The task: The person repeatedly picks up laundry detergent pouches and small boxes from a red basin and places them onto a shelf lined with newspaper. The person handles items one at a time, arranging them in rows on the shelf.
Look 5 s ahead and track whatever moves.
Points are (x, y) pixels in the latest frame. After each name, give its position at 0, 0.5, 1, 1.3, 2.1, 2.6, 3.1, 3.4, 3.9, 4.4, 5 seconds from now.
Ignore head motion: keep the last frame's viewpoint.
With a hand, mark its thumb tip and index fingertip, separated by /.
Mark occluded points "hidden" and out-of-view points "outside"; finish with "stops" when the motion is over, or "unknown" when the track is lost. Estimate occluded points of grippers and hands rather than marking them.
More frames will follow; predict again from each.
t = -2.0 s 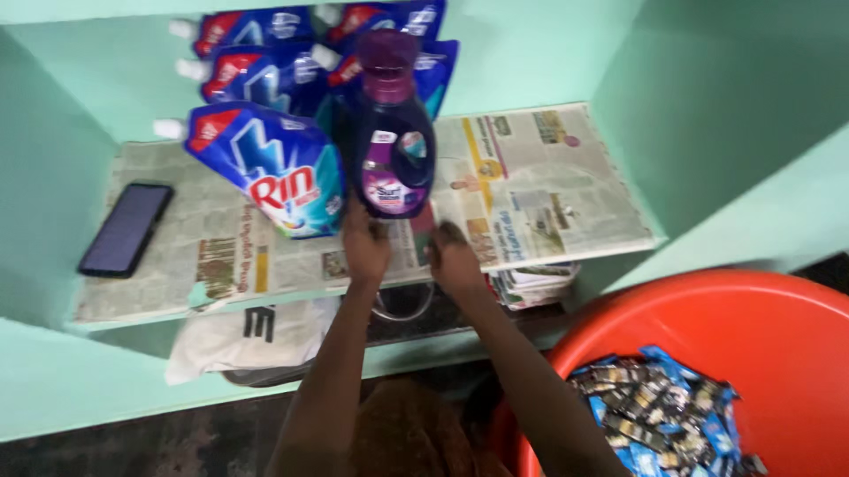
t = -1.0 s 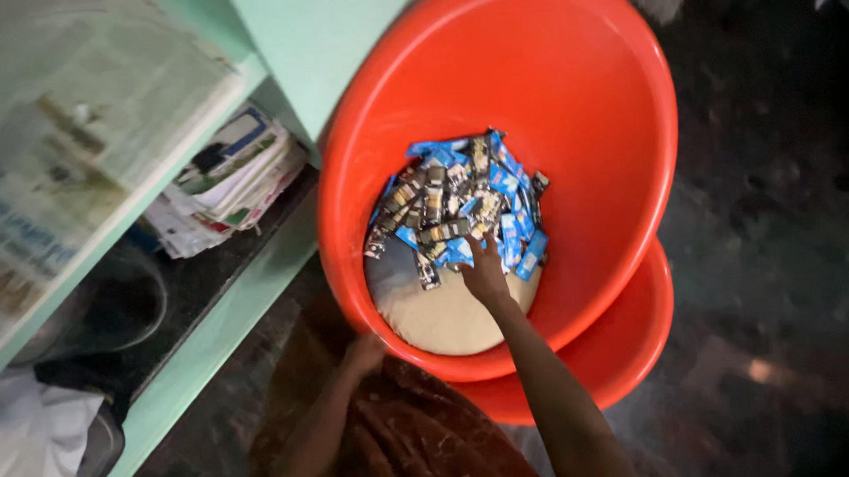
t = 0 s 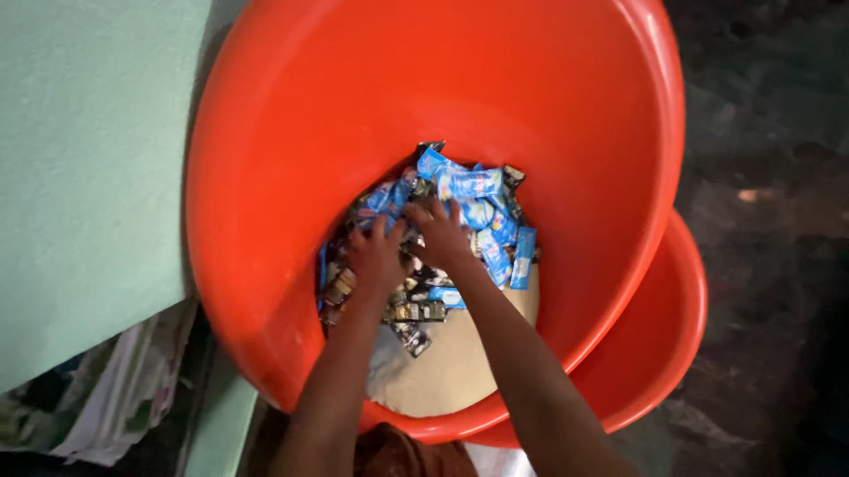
green Vim soap bar: hidden hidden hidden hidden (392, 287) (113, 467) outside outside outside outside outside
blue soap packet: (381, 201) (381, 201) (389, 194) (407, 211) hidden hidden hidden hidden hidden hidden hidden
strip of black sachets: (371, 272) (369, 302) (356, 319) stops
left hand: (410, 264)/(403, 220) (450, 317)/(454, 281) (399, 209)/(365, 188) (415, 231)/(389, 208) (401, 317)/(400, 305) outside outside outside outside outside outside
right hand: (411, 253)/(404, 208) (470, 297)/(456, 274) (405, 249)/(396, 208) (423, 266)/(421, 231) (435, 295)/(424, 293) (190, 474)/(162, 435) outside outside outside outside outside

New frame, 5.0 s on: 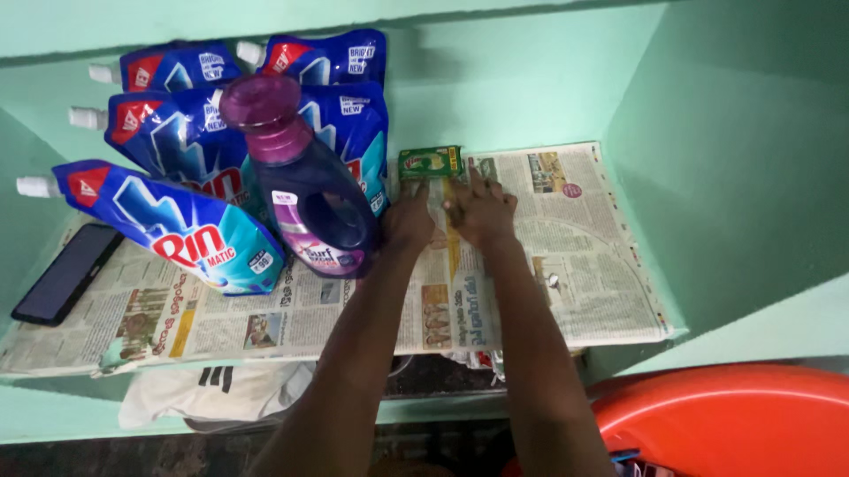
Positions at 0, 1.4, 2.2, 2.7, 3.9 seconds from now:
lime-green Vim soap bar: outside outside outside outside (502, 455)
left hand: (422, 217)/(423, 176) outside outside/(665, 462) outside (492, 398)/(505, 347)
right hand: (446, 206)/(451, 179) outside (660, 463)/(693, 443) outside (534, 395)/(554, 360)

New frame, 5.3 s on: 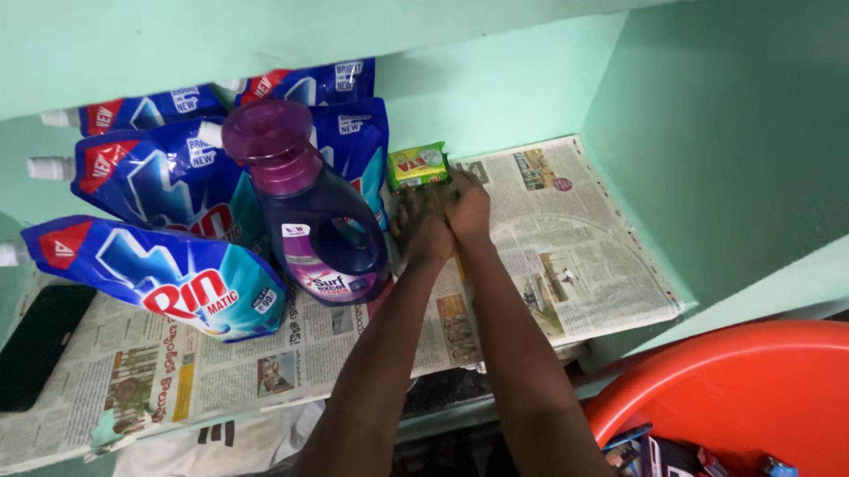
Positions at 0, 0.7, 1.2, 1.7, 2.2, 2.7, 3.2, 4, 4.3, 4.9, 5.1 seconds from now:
lime-green Vim soap bar: (417, 163) (455, 173) stops
green Vim soap bar: hidden hidden outside outside outside (706, 431) (567, 281) (420, 148) (418, 161) stops
strip of black sachets: (701, 465) (701, 465) (701, 465) (691, 455) (714, 454) hidden hidden hidden hidden hidden hidden
left hand: (447, 213)/(424, 186) (600, 320)/(628, 304) outside/(609, 455) outside/(606, 427) outside/(682, 469) (712, 420)/(716, 419) (565, 288)/(556, 275) (423, 194)/(404, 163) (423, 199)/(397, 169) (423, 202)/(407, 174) (421, 197)/(407, 170)
right hand: (452, 188)/(449, 165) (614, 353)/(608, 337) outside outside outside outside (603, 324)/(638, 309) (444, 165)/(456, 148) (453, 187)/(448, 149) (451, 199)/(460, 146) (464, 206)/(485, 149)

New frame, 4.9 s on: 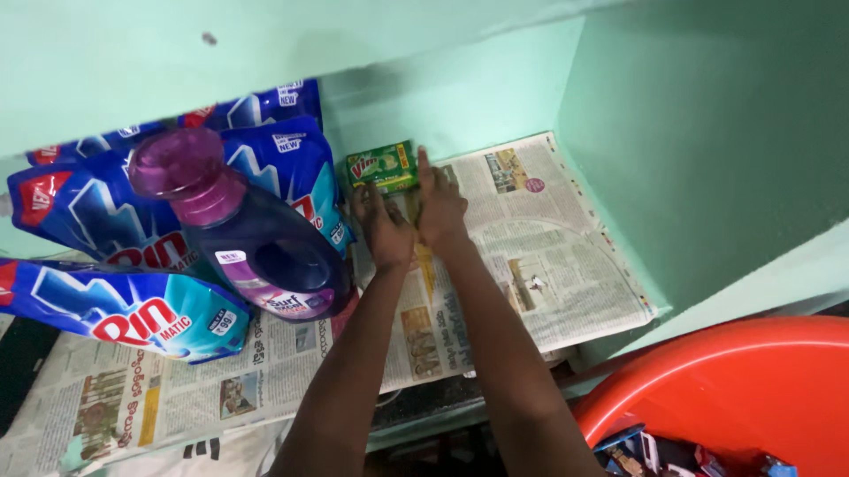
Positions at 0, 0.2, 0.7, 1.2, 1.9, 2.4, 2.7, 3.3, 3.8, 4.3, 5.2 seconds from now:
green Vim soap bar: (381, 167) (366, 153) stops
green Vim soap bar: hidden hidden hidden hidden hidden outside outside outside outside (721, 456) (375, 156)
blue soap packet: (662, 407) (662, 407) (662, 407) (662, 407) (599, 400) outside (607, 368) stops
strip of black sachets: hidden hidden hidden (655, 451) (663, 453) outside outside outside stops
left hand: (392, 211)/(373, 183) (390, 207)/(372, 179) (676, 393)/(702, 384) outside (632, 438)/(635, 385) outside (655, 440)/(660, 436) outside outside (677, 431)/(669, 417) (375, 215)/(365, 180)
right hand: (421, 206)/(425, 152) (433, 213)/(450, 155) (696, 446)/(693, 426) outside (634, 457)/(664, 423) outside outside outside outside outside/(750, 463) (395, 156)/(405, 159)

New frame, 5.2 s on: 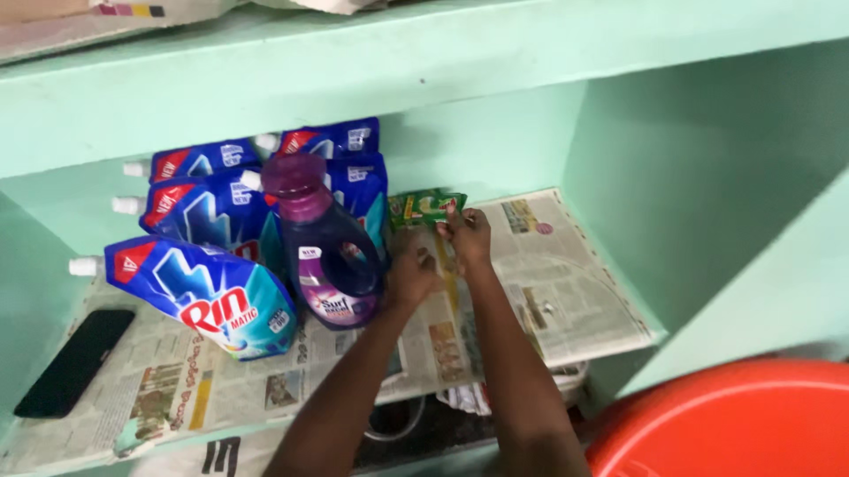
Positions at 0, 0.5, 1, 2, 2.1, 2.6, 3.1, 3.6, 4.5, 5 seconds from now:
green Vim soap bar: (435, 208) (416, 195) (416, 188) stops
red Surf Excel soap bar: outside outside outside outside outside outside outside outside outside (546, 340)
left hand: (431, 259)/(422, 228) (431, 240)/(405, 211) (441, 249)/(426, 216) outside outside outside outside outside outside (563, 306)/(560, 306)
right hand: (450, 209)/(458, 213) (435, 226)/(442, 192) (445, 238)/(460, 191) outside outside outside outside outside outside (570, 363)/(590, 323)

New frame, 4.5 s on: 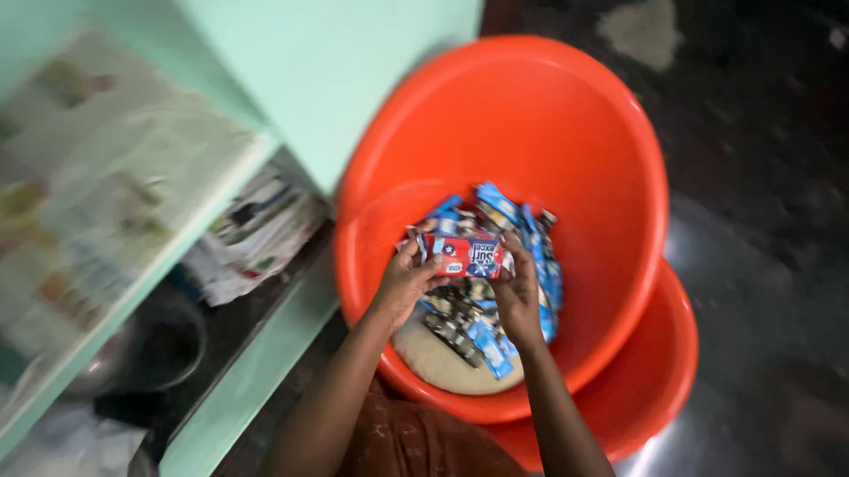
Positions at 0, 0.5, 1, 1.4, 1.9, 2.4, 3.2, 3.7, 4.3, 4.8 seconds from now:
red Surf Excel soap bar: (466, 256) (203, 222) (78, 102) (61, 100) (58, 107) (43, 109) stops
red Surf Excel soap bar: (510, 225) (510, 225) (510, 225) (510, 225) (510, 225) (510, 225) (510, 225) (510, 225) (491, 234) (476, 241)
left hand: (437, 258)/(437, 240) (140, 186)/(158, 183) (64, 163)/(29, 126) (70, 165)/(31, 127) (56, 157)/(18, 132) (81, 174)/(29, 130) (437, 273)/(440, 265) (457, 265)/(460, 259) (489, 223)/(485, 222) (457, 231)/(443, 218)
right hand: (497, 288)/(505, 246) (201, 238)/(204, 179) (69, 106)/(69, 67) (74, 116)/(55, 86) (93, 127)/(84, 71) (65, 131)/(44, 55) (456, 278)/(452, 270) (480, 265)/(476, 263) (492, 231)/(489, 232) (491, 247)/(493, 237)

